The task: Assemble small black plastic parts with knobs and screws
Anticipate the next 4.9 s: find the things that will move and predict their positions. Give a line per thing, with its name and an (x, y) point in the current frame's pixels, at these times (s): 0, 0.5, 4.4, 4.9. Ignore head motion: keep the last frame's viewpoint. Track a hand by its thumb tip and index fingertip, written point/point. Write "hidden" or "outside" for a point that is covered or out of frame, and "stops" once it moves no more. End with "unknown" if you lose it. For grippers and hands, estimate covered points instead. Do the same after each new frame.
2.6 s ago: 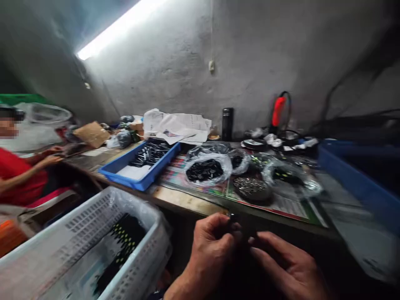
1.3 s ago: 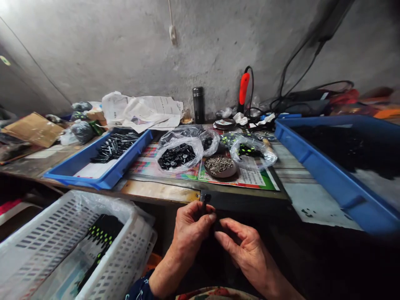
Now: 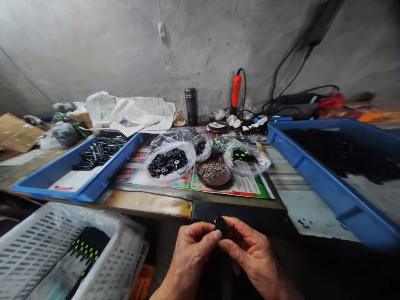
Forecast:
left hand: (224, 231)/(222, 236) (226, 237)/(227, 245) unknown
right hand: (219, 237)/(214, 225) (223, 244)/(215, 227) (179, 159)/(177, 164) (176, 161)/(174, 163)

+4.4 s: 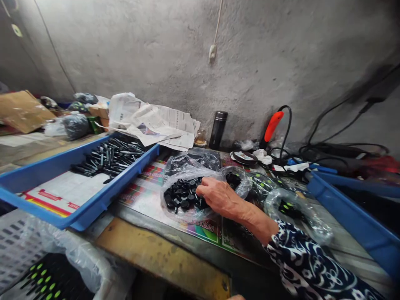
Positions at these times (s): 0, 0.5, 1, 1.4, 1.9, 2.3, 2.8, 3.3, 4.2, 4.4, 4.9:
round black plastic disc: hidden hidden (265, 271) outside outside outside outside outside outside outside outside
right hand: (204, 193)/(201, 198) (202, 195)/(199, 198) (270, 256)/(263, 254) outside outside outside outside outside outside (287, 273)/(277, 268) (257, 251)/(250, 237)

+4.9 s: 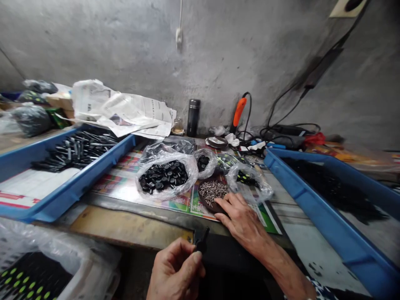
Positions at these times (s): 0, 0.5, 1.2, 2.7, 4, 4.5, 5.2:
long black plastic part: (201, 244) (201, 245) (205, 256) (220, 277) outside (234, 294) outside
round black plastic disc: (201, 245) (201, 246) (205, 257) (221, 273) (242, 299) (234, 290) outside
small silver screw: hidden hidden (240, 220) (223, 268) outside outside outside
left hand: (205, 248)/(198, 261) (207, 249)/(198, 261) (212, 263)/(201, 270) (235, 290)/(223, 296) outside outside outside
right hand: (219, 211)/(214, 202) (220, 211)/(214, 204) (230, 213)/(227, 220) (219, 271)/(218, 279) (244, 279)/(234, 291) (235, 281)/(226, 277) (255, 290)/(235, 296)

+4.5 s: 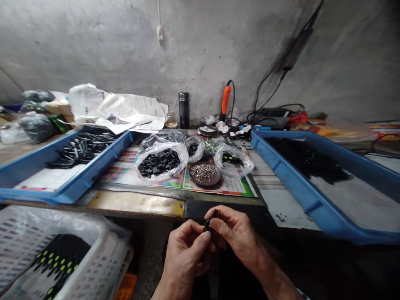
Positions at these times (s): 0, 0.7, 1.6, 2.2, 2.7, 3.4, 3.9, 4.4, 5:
long black plastic part: (208, 227) (215, 235) (208, 229) (210, 232) (209, 232) (213, 235) (208, 232) (214, 237) (209, 234)
round black plastic disc: (209, 225) (216, 233) (208, 227) (210, 229) (210, 229) (213, 233) (209, 230) (214, 235) (210, 233)
left hand: (214, 229)/(206, 239) (221, 236)/(214, 249) (215, 231)/(207, 242) (216, 232)/(208, 242) (217, 232)/(209, 246) stops
right hand: (208, 217)/(206, 222) (218, 218)/(212, 231) (207, 223)/(204, 224) (209, 222)/(208, 225) (209, 228)/(207, 226) (213, 219)/(212, 230) (208, 230)/(206, 227) (214, 220)/(212, 233) (209, 231)/(207, 231)

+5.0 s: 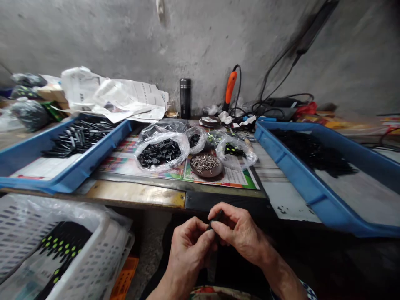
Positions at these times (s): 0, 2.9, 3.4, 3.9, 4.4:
long black plastic part: (210, 226) (216, 200) (217, 204) (216, 210) (216, 212)
round black plastic disc: (211, 224) (216, 201) (217, 204) (216, 210) (216, 212)
small black knob with green dot: hidden (240, 158) (233, 198) (221, 212) (219, 213)
left hand: (219, 226)/(209, 238) (220, 202)/(212, 206) (219, 205)/(211, 208) (220, 212)/(215, 213) (219, 216)/(215, 218)
right hand: (210, 223)/(208, 222) (243, 159)/(237, 161) (233, 195)/(231, 194) (221, 213)/(220, 212) (216, 214)/(221, 213)

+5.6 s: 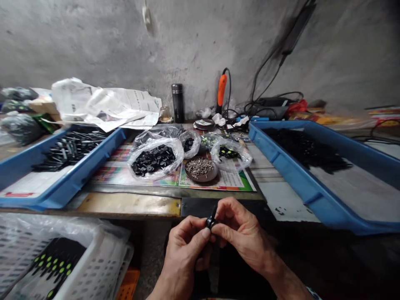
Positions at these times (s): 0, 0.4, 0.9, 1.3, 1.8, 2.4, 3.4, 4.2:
long black plastic part: (210, 223) (213, 225) (210, 223) (209, 223) (208, 221) (199, 214) stops
round black plastic disc: (210, 223) (213, 225) (210, 222) (209, 222) (208, 221) (199, 214) (198, 213) hidden
small black knob with green dot: (213, 223) (217, 224) (213, 225) (211, 224) (209, 222) (201, 216) (200, 214) hidden
left hand: (211, 228)/(208, 229) (213, 230)/(211, 238) (211, 228)/(209, 230) (210, 227)/(207, 228) (210, 228)/(208, 230) (198, 220)/(200, 224) stops
right hand: (211, 226)/(218, 220) (218, 225)/(219, 213) (221, 225)/(217, 224) (216, 227)/(215, 224) (213, 223)/(215, 225) (200, 211)/(204, 189) (198, 211)/(203, 220) (196, 213)/(203, 224)

